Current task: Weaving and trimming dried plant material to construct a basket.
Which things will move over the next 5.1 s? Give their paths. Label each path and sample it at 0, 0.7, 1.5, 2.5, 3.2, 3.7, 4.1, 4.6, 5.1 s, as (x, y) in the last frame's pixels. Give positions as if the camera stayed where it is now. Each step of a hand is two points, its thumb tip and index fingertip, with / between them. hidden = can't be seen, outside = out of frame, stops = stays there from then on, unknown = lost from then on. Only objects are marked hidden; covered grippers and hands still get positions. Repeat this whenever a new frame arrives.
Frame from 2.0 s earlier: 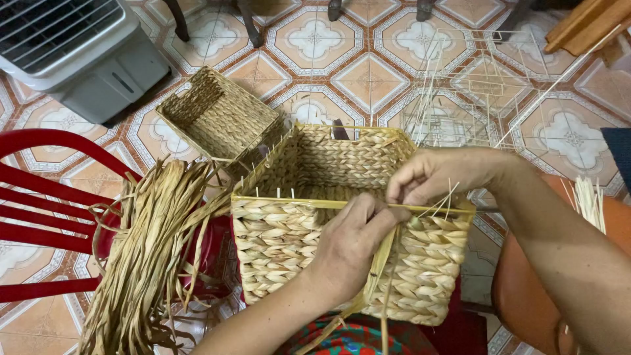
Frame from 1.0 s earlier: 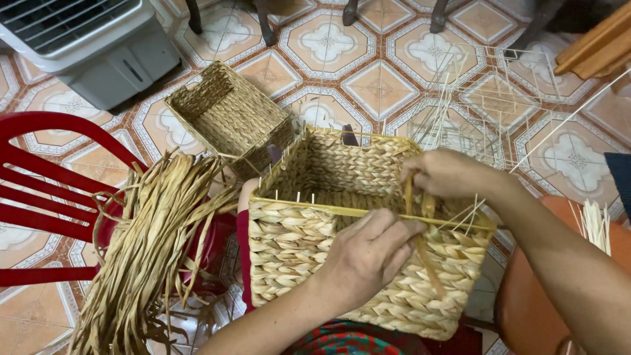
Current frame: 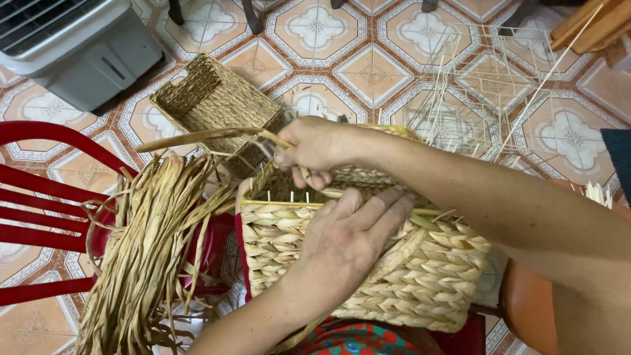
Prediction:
large woven basket: (363, 227) (355, 218) (361, 226) (355, 219) (350, 222) (361, 222) (360, 228) stops
dried plant strand: (251, 134) hidden hidden (543, 263) (539, 267) (431, 306) (419, 344) (423, 351) (433, 352)
dried plant strand: (394, 256) (394, 256) (394, 256) (394, 256) (335, 264) (294, 269) (303, 274) (320, 254) (295, 255)
left hand: (380, 232)/(407, 197) (382, 202)/(383, 192) (383, 231)/(386, 216) (413, 239)/(388, 232) (384, 221)/(375, 214) (382, 224)/(388, 212) (391, 245)/(400, 228) (387, 252)/(397, 237) (388, 254)/(401, 232)
right hand: (283, 157)/(286, 165) (430, 176)/(417, 154) (439, 185)/(429, 177) (444, 227)/(448, 215) (442, 231)/(449, 222) (404, 286)/(412, 279) (493, 274)/(466, 253) (398, 230)/(370, 224) (409, 203)/(419, 184)

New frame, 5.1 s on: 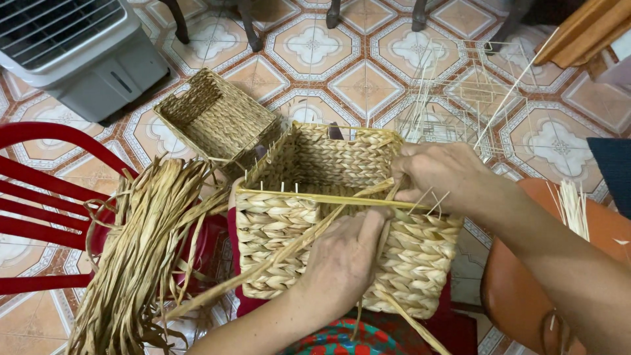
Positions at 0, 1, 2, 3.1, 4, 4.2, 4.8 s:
dried plant strand: (412, 321) (406, 320) (401, 318) (390, 301) (390, 301) (390, 301) (431, 272)
dried plant strand: (291, 248) (441, 166) (434, 177) (366, 197) (446, 232) (452, 260) (409, 270)
left hand: (375, 242)/(385, 219) (387, 226)/(392, 218) (383, 245)/(400, 226) (341, 193)/(343, 190) (372, 211)/(388, 198) (378, 225)/(393, 212) (390, 238)/(392, 224)
right hand: (396, 200)/(405, 183) (407, 174)/(410, 177) (403, 210)/(399, 211) (423, 199)/(413, 189) outside/(603, 226) (618, 319)/(576, 321) (397, 278)/(395, 263)

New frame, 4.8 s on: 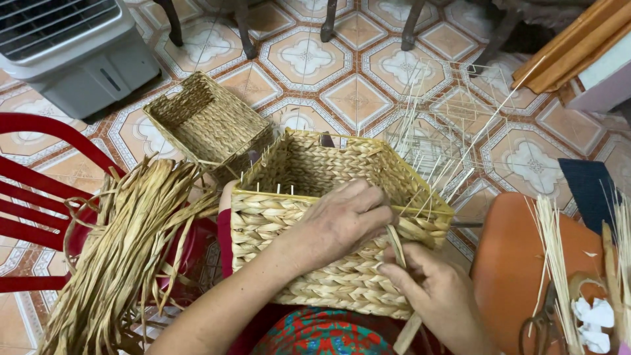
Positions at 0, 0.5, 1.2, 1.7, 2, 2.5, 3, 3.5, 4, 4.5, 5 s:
dried plant strand: (424, 267) (465, 237) (489, 248) (418, 257) (423, 259) (409, 245) (488, 235) (468, 246) (435, 244) (435, 243) (448, 245)
dried plant strand: (402, 266) (439, 262) (512, 254) hidden hidden hidden hidden hidden hidden (443, 224) (446, 234)
left hand: (385, 235)/(387, 222) (400, 223)/(399, 213) (398, 226)/(397, 217) (407, 229)/(406, 221) (408, 233)/(425, 215) (400, 214)/(397, 208) (403, 226)/(394, 221) (412, 232)/(402, 229) (415, 234)/(421, 227) (406, 234)/(405, 213) (430, 247)/(426, 227)
right hand: (390, 276)/(387, 262) (456, 260)/(458, 240) (425, 221)/(435, 193) (421, 254)/(429, 242) (429, 246)/(450, 228) (425, 272)/(437, 255) (447, 258)/(444, 238) (411, 261)/(412, 252) (443, 258)/(446, 241) (439, 264)/(456, 244) (486, 271)/(482, 248)

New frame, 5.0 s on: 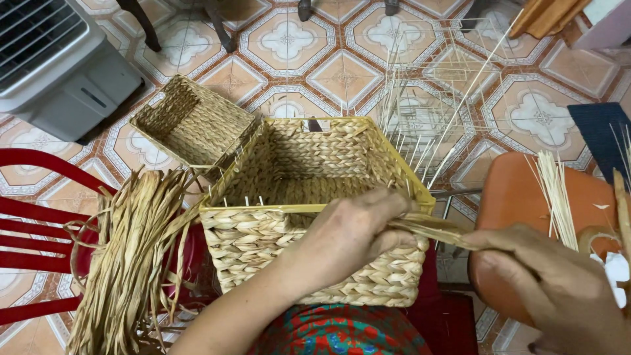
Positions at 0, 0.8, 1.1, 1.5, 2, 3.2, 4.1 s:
dried plant strand: (439, 232) (473, 255) (513, 212) (431, 206) (432, 211) (491, 249) (468, 297)
dried plant strand: (434, 222) (424, 243) (421, 249) (426, 247) (425, 243) (550, 182) hidden
left hand: (417, 238)/(412, 216) (400, 224)/(406, 212) (405, 199)/(403, 200) (400, 207)/(407, 202) (393, 201)/(396, 194) (412, 236)/(412, 223) (408, 249)/(416, 234)
right hand: (485, 255)/(480, 230) (406, 208)/(404, 185) (428, 231)/(431, 228) (427, 224)/(444, 203) (439, 220)/(445, 208) (600, 234)/(591, 220) (436, 235)/(436, 222)

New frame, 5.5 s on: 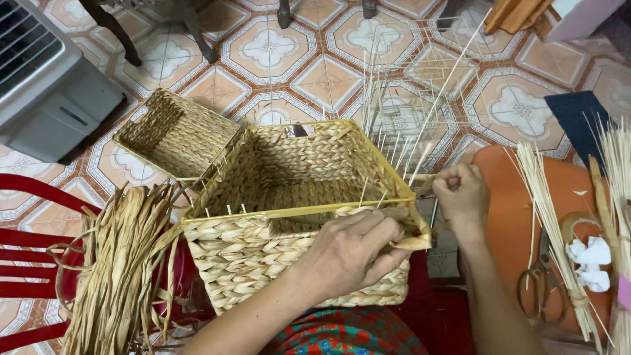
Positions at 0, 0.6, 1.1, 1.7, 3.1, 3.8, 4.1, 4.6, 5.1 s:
large woven basket: (301, 215) (305, 210) (303, 212) (298, 214) (302, 207) (307, 213) (306, 220) (301, 235) (314, 227)
dried plant strand: (414, 242) (444, 241) (438, 240) (417, 191) (421, 223) stops
dried plant strand: (429, 177) (489, 171) (459, 182) hidden hidden hidden hidden hidden hidden
metal scissors: (542, 279) (542, 279) (542, 279) (542, 279) (615, 294) (547, 268) (566, 277) (545, 298) (545, 298)
left hand: (409, 249)/(387, 239) (390, 208)/(397, 153) (389, 202)/(405, 153) (413, 206)/(411, 166) (358, 252)/(365, 235) (330, 255)/(324, 250) (326, 248)/(321, 248) (327, 269)/(316, 256) (339, 272)/(338, 243)
right hand: (441, 179)/(444, 181) (568, 171)/(565, 171) (435, 234)/(447, 210) (415, 189)/(411, 180) outside (542, 297)/(561, 277) (558, 300)/(570, 285) (346, 258)/(342, 246) (361, 264)/(357, 256)

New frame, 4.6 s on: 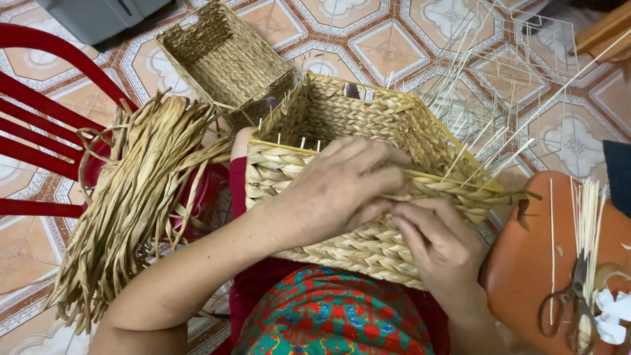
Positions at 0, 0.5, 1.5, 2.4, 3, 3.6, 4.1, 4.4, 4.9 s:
left hand: (393, 218)/(387, 202) (386, 229)/(387, 202) (384, 215)/(373, 194) (415, 158)/(393, 194) (374, 209)/(382, 210) (383, 244)/(373, 221) (385, 226)/(376, 207) (382, 225)/(368, 208) (380, 212)/(369, 203)
right hand: (397, 217)/(399, 204) (409, 226)/(411, 217) (392, 216)/(402, 215) (388, 242)/(386, 214) (387, 222)/(398, 219) (411, 245)/(420, 222) (414, 233)/(422, 228) (398, 225)/(405, 223) (390, 220)/(397, 216)

